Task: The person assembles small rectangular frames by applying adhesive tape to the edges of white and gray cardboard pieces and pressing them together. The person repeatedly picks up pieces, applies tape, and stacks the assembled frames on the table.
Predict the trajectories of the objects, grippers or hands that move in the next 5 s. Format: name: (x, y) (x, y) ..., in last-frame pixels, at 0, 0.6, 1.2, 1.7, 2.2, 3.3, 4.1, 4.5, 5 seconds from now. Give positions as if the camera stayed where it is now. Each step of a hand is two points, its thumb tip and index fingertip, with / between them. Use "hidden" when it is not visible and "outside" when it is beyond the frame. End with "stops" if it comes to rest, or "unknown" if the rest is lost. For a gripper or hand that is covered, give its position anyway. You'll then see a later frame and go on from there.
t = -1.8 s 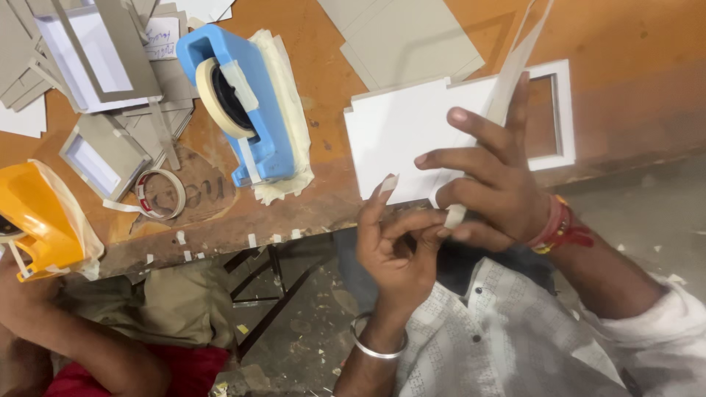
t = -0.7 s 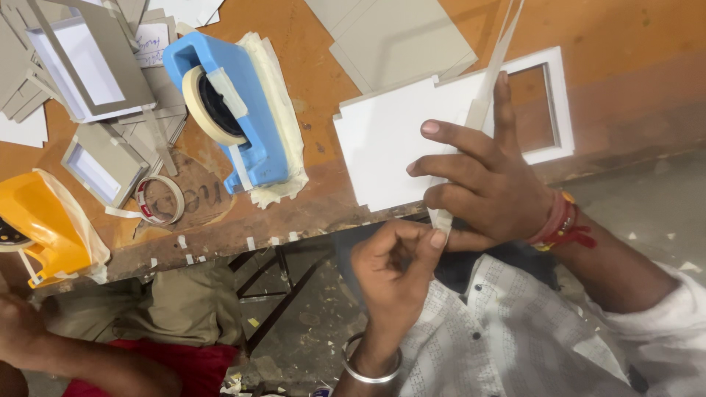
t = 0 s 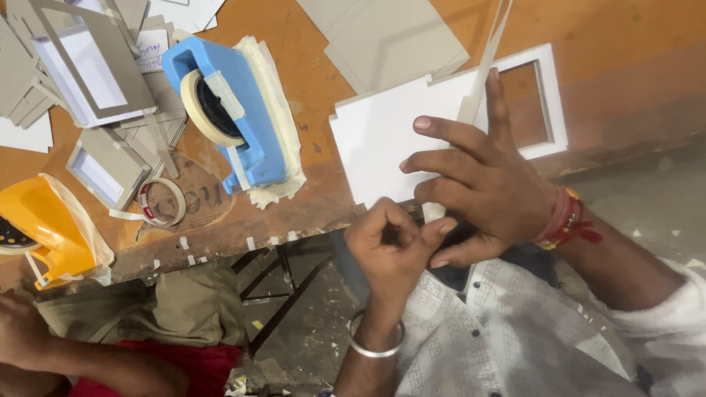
gray and white cardboard window frame: (470, 110) (481, 119) (516, 134) (443, 185) (426, 137) (427, 139) (422, 147) stops
left hand: (443, 221)/(411, 239) (446, 225)/(409, 190) (465, 215)/(489, 195) (460, 225)/(477, 201) (438, 197)/(433, 185) (391, 191)/(395, 176) (378, 203)/(391, 182) (300, 221)/(285, 212) (231, 220)/(240, 229)
right hand: (431, 267)/(432, 201) (414, 222)/(417, 183) (498, 239)/(587, 163) (484, 159)/(484, 126) (447, 202)/(442, 181) (453, 195)/(444, 178) (448, 202)/(445, 172) stops

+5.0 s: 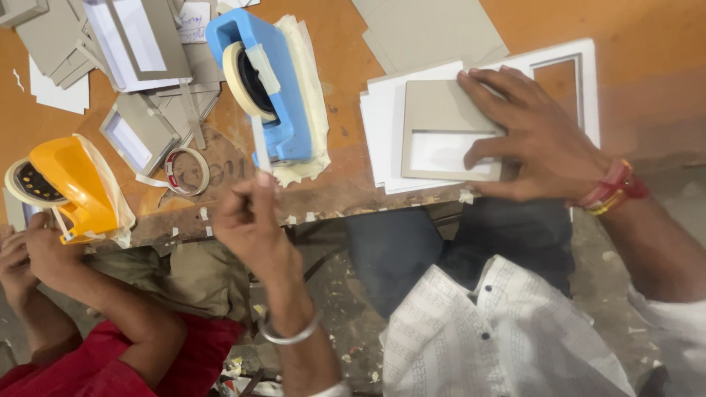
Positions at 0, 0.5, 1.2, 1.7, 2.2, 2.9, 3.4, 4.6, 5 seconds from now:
gray and white cardboard window frame: (453, 130) (450, 133) (445, 145) (445, 144) (443, 145) (463, 193) (474, 267) (479, 133) (463, 129)
small strip of masking tape: (261, 149) (303, 168) (354, 192) (385, 174) (383, 178) (400, 250) (384, 273) (423, 172) (399, 164)
left hand: (264, 179)/(271, 189) (264, 146)/(189, 126) (407, 207)/(357, 188) (439, 193)/(390, 173) (441, 194)/(387, 175) (455, 245)/(404, 233) (453, 250)/(387, 245) (448, 183)/(425, 158) (430, 178)/(402, 154)
right hand: (476, 187)/(476, 162) (472, 188)/(474, 164) (474, 199)/(473, 176) (478, 198)/(474, 173) (444, 199)/(414, 120) (466, 243)/(442, 163) (521, 328)/(445, 226) (491, 193)/(474, 121) (493, 186)/(483, 132)

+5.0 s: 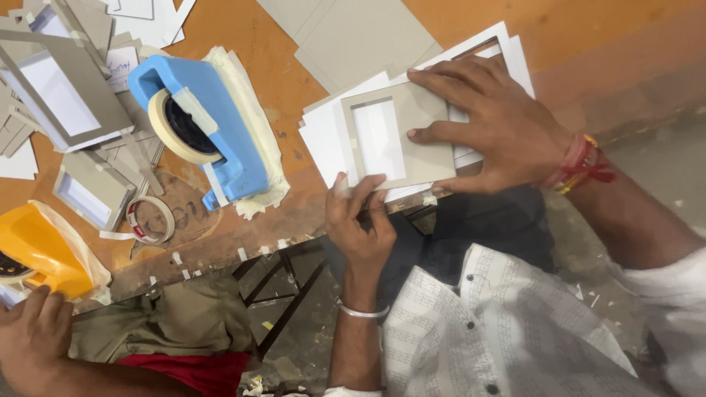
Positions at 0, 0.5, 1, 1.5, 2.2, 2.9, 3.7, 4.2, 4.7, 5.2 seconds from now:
gray and white cardboard window frame: (398, 137) (403, 157) (403, 159) (424, 226) (438, 152) (397, 150) (392, 139) (392, 139) (392, 144) (392, 145)
small strip of masking tape: (343, 183) (422, 214) (424, 194) hidden hidden hidden hidden hidden hidden hidden
left hand: (380, 188)/(341, 175) (426, 216)/(428, 221) (425, 196)/(431, 211) (426, 250)/(415, 236) (410, 204)/(414, 192) (428, 211)/(406, 191) (366, 193)/(363, 184) (367, 195)/(364, 191) (201, 188)/(207, 180) (235, 223)/(239, 226)
right hand: (439, 188)/(418, 137) (450, 201)/(421, 152) (451, 202)/(422, 153) (486, 280)/(445, 213) (444, 261)/(464, 220) (434, 203)/(432, 166) (413, 186)/(388, 134) (414, 188)/(386, 142) (412, 190)/(385, 147) (411, 193)/(385, 150)

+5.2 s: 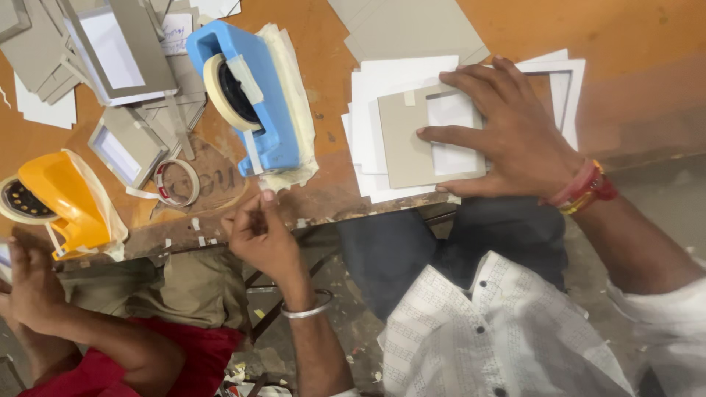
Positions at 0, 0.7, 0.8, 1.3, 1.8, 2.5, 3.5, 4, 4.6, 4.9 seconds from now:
gray and white cardboard window frame: (431, 136) (424, 136) (426, 135) (435, 135) (442, 142) (464, 170) (484, 124) outside outside outside
small strip of masking tape: (260, 176) (219, 188) (237, 201) (375, 201) (379, 198) (357, 231) (331, 188) (304, 152) (315, 131) (321, 121)
left hand: (265, 194)/(268, 197) (268, 192)/(222, 188) (278, 196)/(236, 194) (412, 203)/(378, 193) (420, 197)/(378, 193) (449, 260)/(358, 230) (390, 195)/(333, 184) (363, 158)/(300, 147) (352, 150)/(297, 143) (384, 144)/(319, 121)
right hand: (443, 186)/(424, 139) (441, 184)/(421, 138) (440, 184)/(420, 137) (442, 198)/(420, 147) (442, 203)/(423, 148) (471, 249)/(446, 186) (513, 174)/(481, 166) outside outside (570, 79)/(601, 35)

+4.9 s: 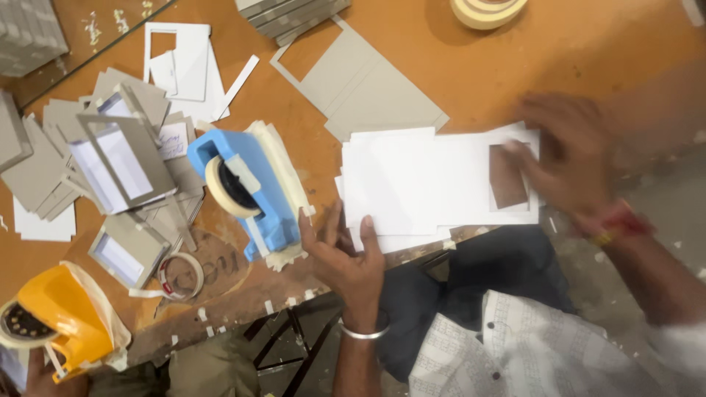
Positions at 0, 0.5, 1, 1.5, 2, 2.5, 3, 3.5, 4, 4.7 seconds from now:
white cardboard blank with window cutout: (441, 180) (434, 186) (437, 194) (447, 188) (446, 193) (449, 191) (464, 252) (529, 294) (498, 296) (506, 307)
small strip of masking tape: (307, 211) (310, 224) (318, 235) (343, 236) (360, 254) (381, 275) (405, 301) (460, 365) (430, 233) (405, 282)
left hand: (366, 220)/(305, 212) (375, 228)/(305, 219) (373, 230)/(338, 214) (384, 238)/(337, 236) (460, 257)/(414, 244) (455, 256)/(422, 250) (426, 283)/(403, 301) (482, 347)/(460, 335) (472, 279)/(423, 234) (471, 294)/(412, 275)
right hand: (507, 148)/(519, 114) (541, 157)/(544, 139) (542, 158)/(540, 141) (531, 175)/(540, 129) (530, 198)/(531, 161) (516, 232)/(520, 215) (580, 261)/(563, 231) (535, 240)/(522, 192) (510, 263)/(502, 231) (506, 286)/(487, 238)

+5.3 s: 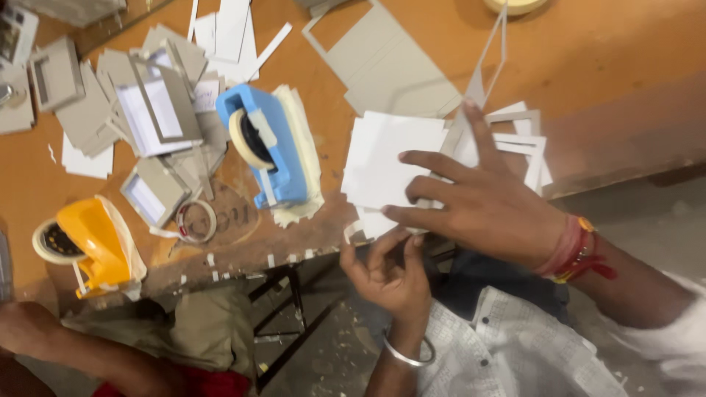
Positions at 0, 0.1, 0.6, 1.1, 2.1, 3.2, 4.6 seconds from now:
white cardboard blank with window cutout: (463, 132) (471, 134) (467, 141) (475, 136) (474, 140) (471, 148) (461, 139)
small strip of masking tape: (353, 230) (359, 234) (383, 239) (396, 251) (441, 228) (441, 228) hidden
left hand: (412, 240)/(351, 230) (414, 237)/(355, 227) (431, 235)/(374, 223) (401, 251)/(389, 237) (442, 238)/(439, 249) (419, 213)/(399, 203) (423, 217)/(429, 210)
right hand: (426, 220)/(383, 215) (433, 218)/(394, 216) (446, 223)/(456, 229) (451, 220)/(450, 233) (452, 221)/(452, 237) (435, 235)/(443, 196) (447, 234)/(445, 194)

